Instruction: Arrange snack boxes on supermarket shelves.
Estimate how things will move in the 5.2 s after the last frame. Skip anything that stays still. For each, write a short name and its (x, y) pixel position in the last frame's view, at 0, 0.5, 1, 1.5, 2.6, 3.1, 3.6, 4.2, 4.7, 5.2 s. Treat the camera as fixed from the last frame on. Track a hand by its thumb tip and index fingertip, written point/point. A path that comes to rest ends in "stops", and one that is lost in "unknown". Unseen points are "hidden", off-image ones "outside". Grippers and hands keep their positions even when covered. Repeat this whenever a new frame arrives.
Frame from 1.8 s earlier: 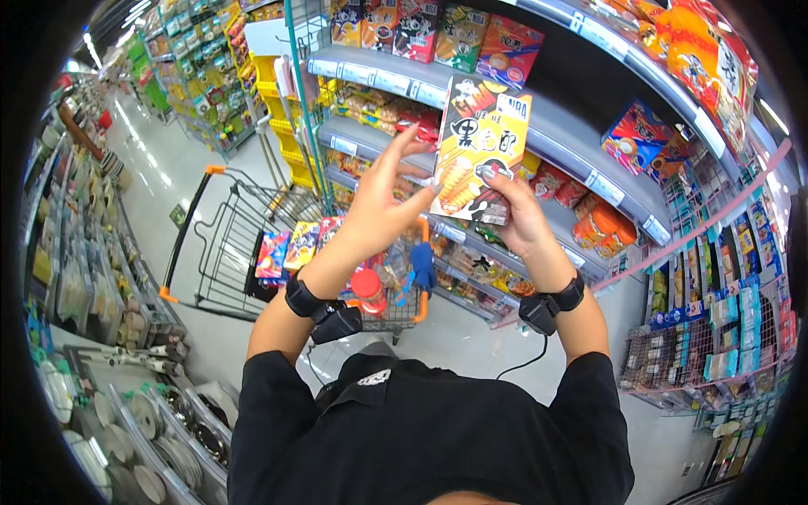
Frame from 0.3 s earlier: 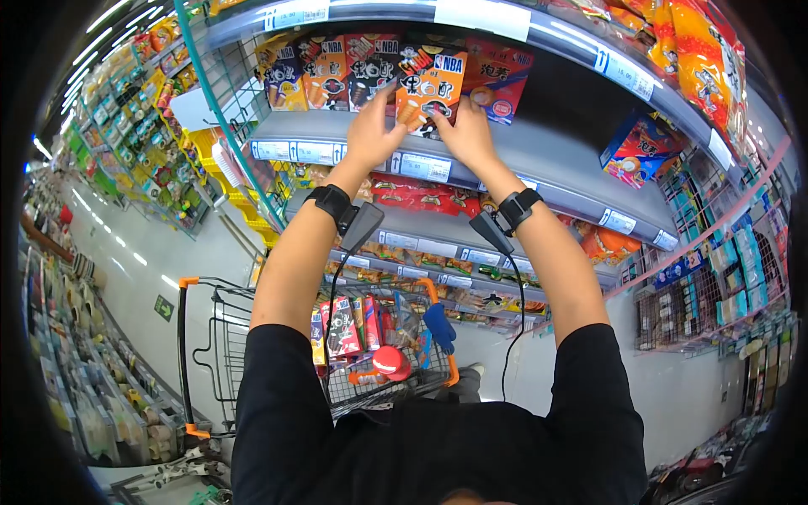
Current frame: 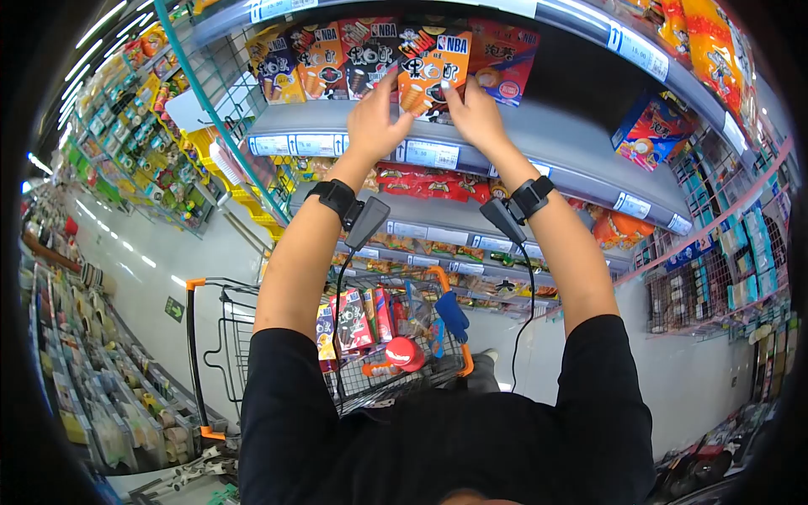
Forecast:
orange NBA wafer roll box: (433, 73) (440, 71) (440, 72) (430, 72) (305, 68) (306, 62) (309, 62) (312, 60) hidden hidden
left hand: (406, 113)/(394, 72) (410, 115)/(401, 75) (418, 117)/(401, 73) (412, 115)/(388, 74) (324, 110)/(283, 85) (329, 94)/(279, 82) (328, 93)/(287, 81) (324, 94)/(285, 80) (312, 191)/(276, 171) (383, 367)/(373, 372)
right hand: (444, 87)/(458, 88) (461, 78)/(469, 84) (451, 86)/(471, 80) (443, 90)/(462, 72) (327, 88)/(343, 77) (330, 92)/(342, 81) (326, 92)/(345, 75) (324, 92)/(347, 65) (331, 206)/(319, 195) (408, 372)/(415, 365)

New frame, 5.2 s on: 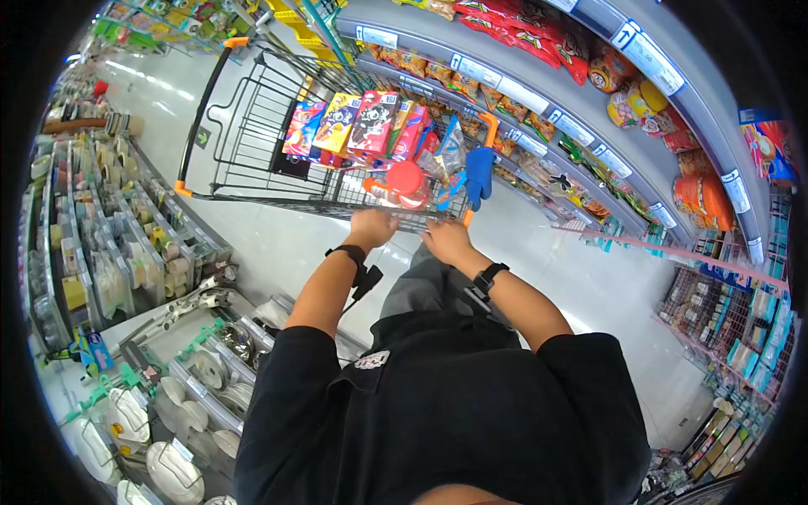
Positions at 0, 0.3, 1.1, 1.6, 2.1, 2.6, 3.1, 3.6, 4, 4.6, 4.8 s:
red and black NBA wafer roll box: (374, 122) (374, 122) (374, 122) (374, 122) (417, 126) (499, 179) (624, 424) (628, 447) (642, 431) (676, 385) (678, 368)
left hand: (397, 221)/(384, 222) (402, 226)/(390, 229) (425, 250)/(417, 224) (393, 160)/(380, 153) (400, 149)/(392, 155) (459, 175)/(458, 179) (581, 338)/(616, 276) (601, 380)/(631, 325) (616, 367)/(641, 311) (643, 322)/(654, 278) (646, 310)/(654, 264)
right hand: (423, 236)/(433, 229) (426, 245)/(436, 241) (442, 271)/(457, 259) (412, 159)/(426, 157) (410, 164)/(430, 167) (472, 204)/(496, 192) outside unknown

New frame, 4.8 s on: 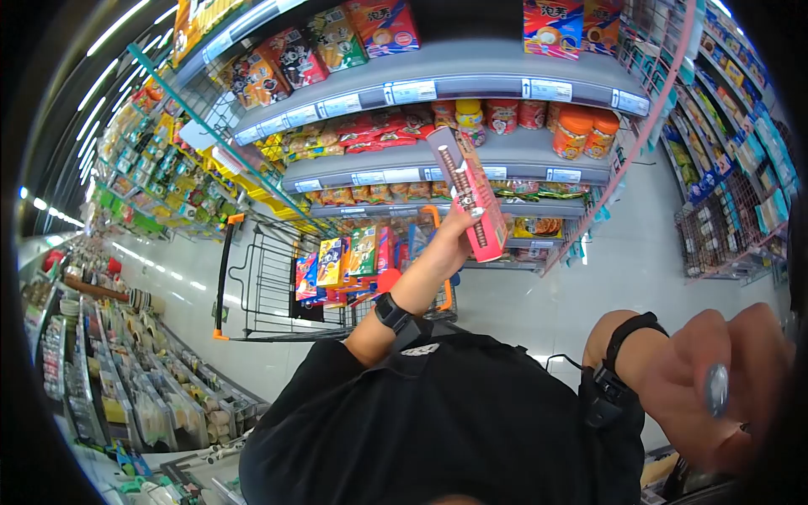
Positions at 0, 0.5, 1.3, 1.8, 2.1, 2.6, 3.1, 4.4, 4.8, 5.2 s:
red and black NBA wafer roll box: (467, 193) (477, 198) (435, 189) (465, 206) (466, 227) (435, 229) (388, 195) (297, 64) stops
left hand: (477, 209)/(485, 187) (485, 215)/(490, 191) (427, 204)/(447, 182) (404, 202)/(431, 197) (413, 205)/(453, 203) (385, 209)/(429, 204) (340, 218)/(350, 197) (286, 90)/(267, 80) (290, 93)/(273, 76) (288, 97)/(278, 84)

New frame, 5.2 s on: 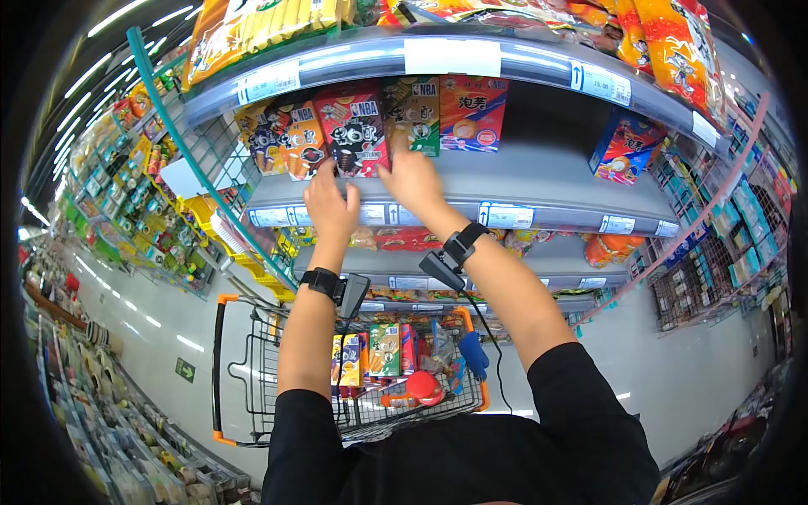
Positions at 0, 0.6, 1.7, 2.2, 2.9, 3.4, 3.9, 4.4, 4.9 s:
green NBA wafer roll box: (385, 350) (385, 350) (385, 350) (385, 350) (385, 350) (385, 350) (389, 344) (390, 351) (505, 399)
left hand: (346, 185)/(333, 161) (347, 186)/(332, 160) (333, 199)/(306, 168) (402, 409)/(390, 398) (418, 421)/(406, 421) (392, 367)/(384, 360) (388, 364)/(379, 363) (387, 365)/(374, 359) (473, 404)/(472, 396)
right hand: (381, 167)/(401, 154) (380, 172)/(391, 159) (382, 161)/(394, 150) (448, 406)/(443, 393) (450, 411)/(454, 404) (420, 356)/(418, 359) (393, 367)/(409, 358) (391, 362)/(403, 355) (493, 435)/(521, 412)

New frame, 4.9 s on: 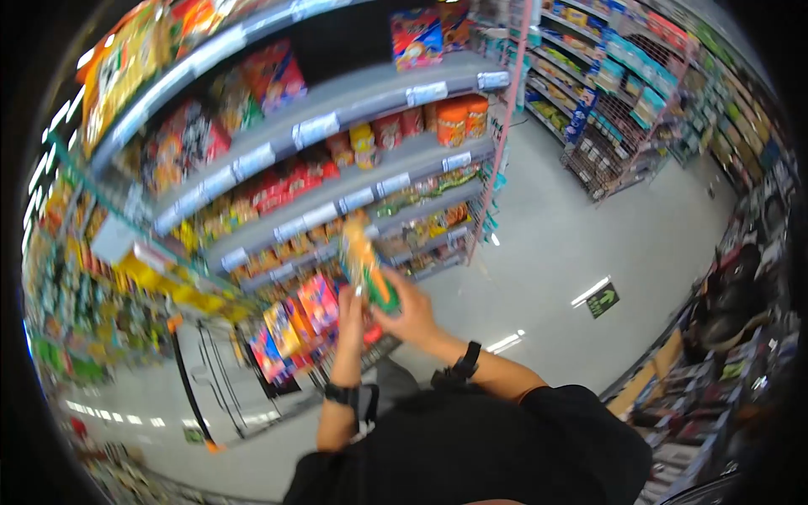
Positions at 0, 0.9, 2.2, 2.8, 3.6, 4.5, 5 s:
green NBA wafer roll box: (367, 266) (354, 303) (233, 228) (261, 188) (262, 193) (268, 201) (261, 200)
left hand: (357, 292)/(359, 288) (321, 321)/(360, 274) (207, 256)/(252, 198) (225, 218)/(272, 163) (226, 221)/(275, 166) (223, 226)/(277, 171) (227, 227)/(277, 173)
right hand: (375, 306)/(386, 271) (400, 342)/(398, 327) (274, 273)/(259, 278) (298, 235)/(286, 233) (299, 242)/(288, 239) unknown

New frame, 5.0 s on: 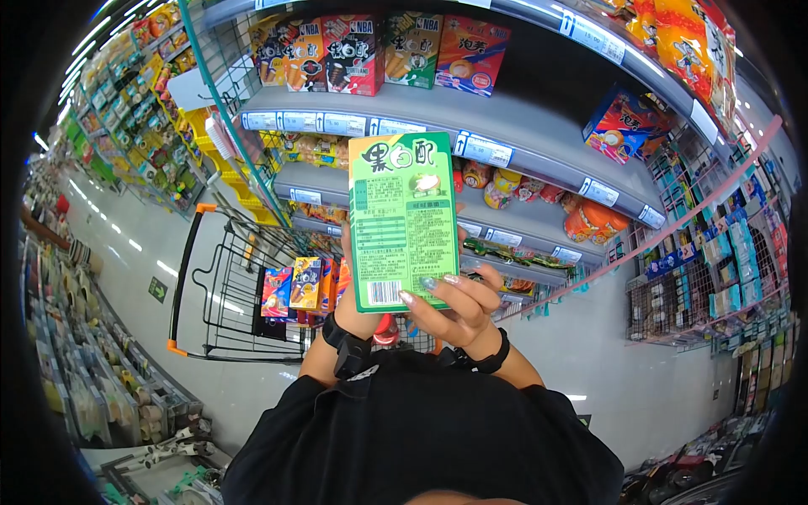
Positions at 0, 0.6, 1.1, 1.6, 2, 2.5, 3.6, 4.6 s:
green NBA wafer roll box: (404, 222) (384, 207) (321, 219) (313, 242) (333, 273) (334, 255) (314, 199) (408, 82)
left hand: (337, 212)/(432, 189) (324, 202)/(400, 172) (275, 215)/(344, 193) (276, 260)/(340, 220) (328, 259)/(370, 246) (333, 253)/(357, 222) (274, 200)/(312, 184) (373, 118)/(361, 67)
right hand: (411, 300)/(405, 302) (394, 273)/(430, 248) (325, 271)/(346, 234) (293, 280)/(327, 210) (315, 335)/(293, 231) (307, 309)/(287, 217) (306, 244)/(277, 239) (417, 88)/(436, 61)

